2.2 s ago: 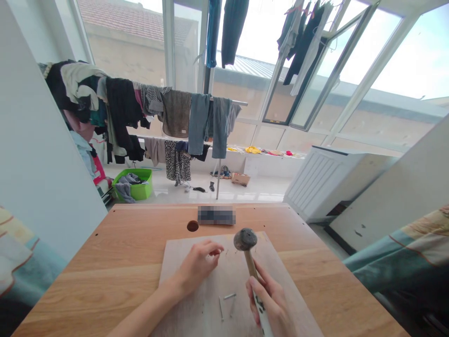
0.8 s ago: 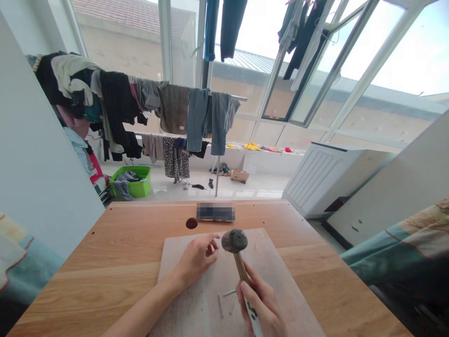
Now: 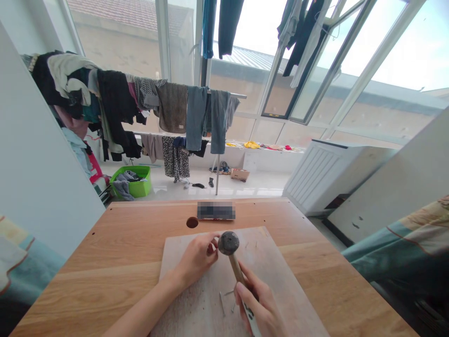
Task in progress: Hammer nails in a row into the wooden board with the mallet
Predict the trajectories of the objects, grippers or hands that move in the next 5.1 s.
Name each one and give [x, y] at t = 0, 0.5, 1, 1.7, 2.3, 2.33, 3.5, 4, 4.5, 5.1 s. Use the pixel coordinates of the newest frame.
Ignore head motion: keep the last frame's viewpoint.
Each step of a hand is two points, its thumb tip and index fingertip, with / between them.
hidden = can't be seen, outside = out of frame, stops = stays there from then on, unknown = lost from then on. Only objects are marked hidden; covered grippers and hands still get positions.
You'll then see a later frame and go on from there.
rubber mallet: [236, 269] [249, 263] [248, 263] [248, 263] [248, 264] [248, 264] [228, 266] stops
steel nail: [222, 303] hidden hidden [230, 287] [206, 250] stops
left hand: [214, 253]/[225, 239] [227, 294]/[230, 287] [226, 291]/[224, 289] [220, 297]/[227, 298] [208, 251]/[210, 254] [208, 251]/[210, 254] [208, 252]/[211, 254] [205, 253]/[213, 252] [209, 251]/[213, 253] [208, 251]/[212, 252]
right hand: [239, 281]/[231, 261] [248, 272]/[241, 254] [247, 271]/[241, 255] [249, 271]/[241, 254] [247, 271]/[241, 253] [247, 270]/[241, 253] [230, 279]/[223, 257] [226, 283]/[220, 263] stops

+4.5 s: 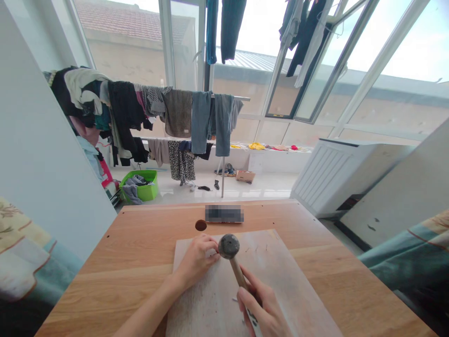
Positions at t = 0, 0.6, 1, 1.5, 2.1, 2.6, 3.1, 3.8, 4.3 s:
rubber mallet: [238, 272] [237, 272] [252, 263] [248, 264] [236, 270] [228, 277] [266, 258] [257, 260] [253, 261]
steel nail: [234, 300] [234, 300] [243, 296] [217, 248] [212, 249] [209, 249] [215, 256] stops
steel nail: [246, 313] [246, 313] [246, 313] [246, 313] hidden hidden hidden [234, 282] [197, 248]
left hand: [218, 254]/[223, 256] [218, 254]/[221, 254] [241, 302]/[243, 299] [212, 254]/[222, 255] [207, 256]/[213, 252] [206, 257]/[213, 250] [246, 308]/[247, 308] [224, 283]/[233, 289] [198, 249]/[204, 244]
right hand: [239, 283]/[231, 264] [239, 284]/[232, 265] [252, 272]/[245, 255] [250, 273]/[243, 254] [240, 282]/[232, 259] [231, 292]/[221, 267] [268, 264]/[259, 259] [259, 268]/[250, 252] [254, 269]/[245, 254]

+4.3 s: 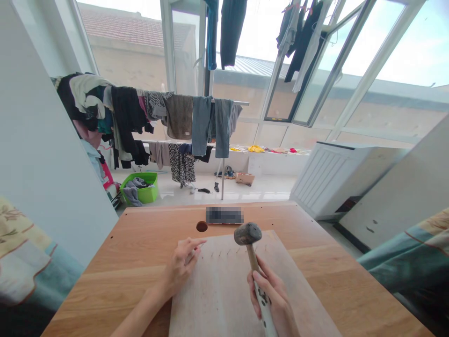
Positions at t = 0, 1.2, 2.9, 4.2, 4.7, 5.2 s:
rubber mallet: [253, 262] [234, 273] [291, 298] stops
wooden board: [241, 286] [241, 286] hidden [236, 288] [232, 282] [232, 282]
steel nail: [199, 249] [201, 254] [225, 256] [225, 256] [225, 256] [208, 249]
steel nail: [270, 246] [270, 246] [270, 246] [270, 246] [270, 246] [260, 238]
right hand: [254, 267]/[245, 253] [233, 280]/[227, 261] unknown

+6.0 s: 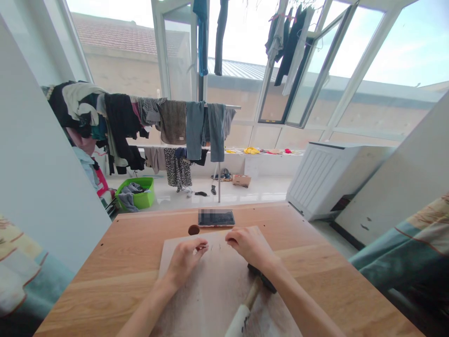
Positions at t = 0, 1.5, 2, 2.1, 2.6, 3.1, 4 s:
rubber mallet: [254, 290] [254, 290] [254, 290] [254, 290] [271, 300] [292, 283] hidden
wooden board: [222, 284] [139, 305] [215, 294] [226, 295] [227, 287] stops
right hand: [224, 244]/[222, 234] [220, 314]/[213, 288] [288, 305]/[278, 287] [301, 304]/[294, 293] [251, 308]/[251, 322] [280, 308]/[283, 304] unknown

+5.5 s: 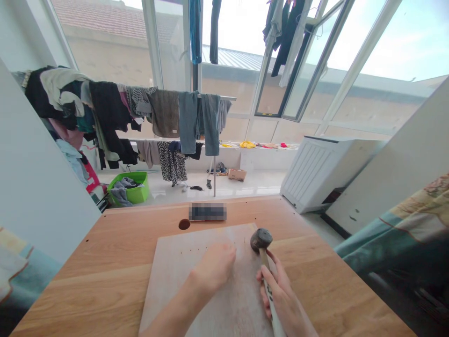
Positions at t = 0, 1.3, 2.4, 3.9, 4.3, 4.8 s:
rubber mallet: [265, 264] [265, 262] [248, 259] [247, 255] [245, 256] [237, 258]
steel nail: [234, 253] [234, 241] [234, 239] [234, 241] hidden hidden
left hand: [223, 265]/[232, 267] [234, 243]/[240, 245] [232, 243]/[241, 244] [216, 241]/[221, 250] [225, 246]/[232, 238] [224, 246]/[233, 240]
right hand: [259, 263]/[264, 249] [263, 261]/[263, 247] [250, 264]/[248, 245] [251, 261]/[252, 243] [251, 265]/[249, 245] [244, 268]/[238, 248]

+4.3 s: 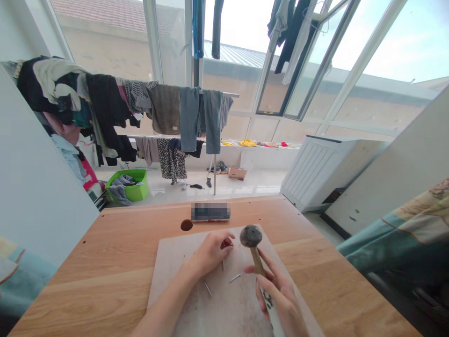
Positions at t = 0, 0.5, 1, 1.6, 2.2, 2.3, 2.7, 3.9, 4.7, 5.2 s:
rubber mallet: [257, 263] [250, 266] [252, 264] [257, 264] [257, 263] [257, 263] [257, 263] [237, 265] [242, 265] [243, 265]
left hand: [230, 248]/[237, 240] [228, 248]/[238, 242] [232, 248]/[238, 238] [222, 262]/[223, 257] [221, 242]/[227, 242] [221, 242]/[225, 242] [217, 247]/[222, 248] [219, 249]/[224, 251] [217, 256]/[215, 254] [207, 237]/[207, 238]
right hand: [259, 270]/[255, 248] [253, 274]/[244, 251] [253, 270]/[248, 248] [259, 269]/[254, 248] [259, 268]/[255, 247] [259, 269]/[255, 248] [258, 268]/[255, 248] [238, 268]/[232, 248] [241, 269]/[238, 249] [242, 267]/[238, 248]

